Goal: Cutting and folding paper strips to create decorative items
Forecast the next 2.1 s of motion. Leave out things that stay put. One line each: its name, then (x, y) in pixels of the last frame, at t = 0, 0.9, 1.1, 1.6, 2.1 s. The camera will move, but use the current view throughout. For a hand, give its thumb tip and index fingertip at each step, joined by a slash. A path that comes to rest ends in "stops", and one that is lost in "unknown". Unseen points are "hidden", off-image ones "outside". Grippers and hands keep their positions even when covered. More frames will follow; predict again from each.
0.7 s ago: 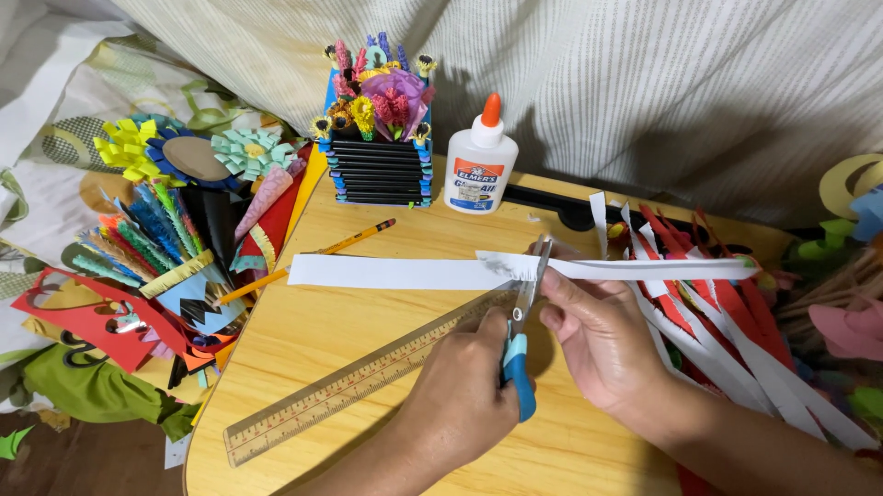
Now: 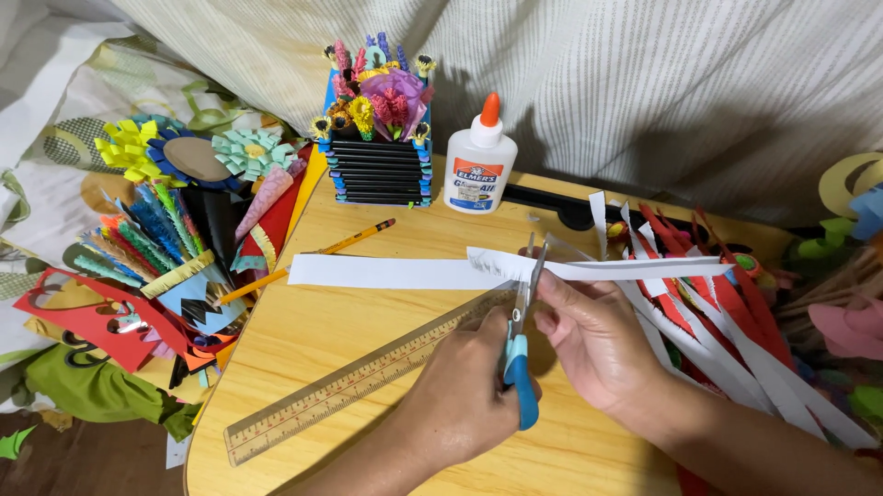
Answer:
left hand: (521, 383)/(515, 350) (523, 386)/(514, 355) (504, 379)/(507, 347) stops
right hand: (542, 280)/(538, 267) (543, 282)/(539, 272) (544, 279)/(547, 251) (545, 278)/(555, 263) (543, 277)/(538, 249)

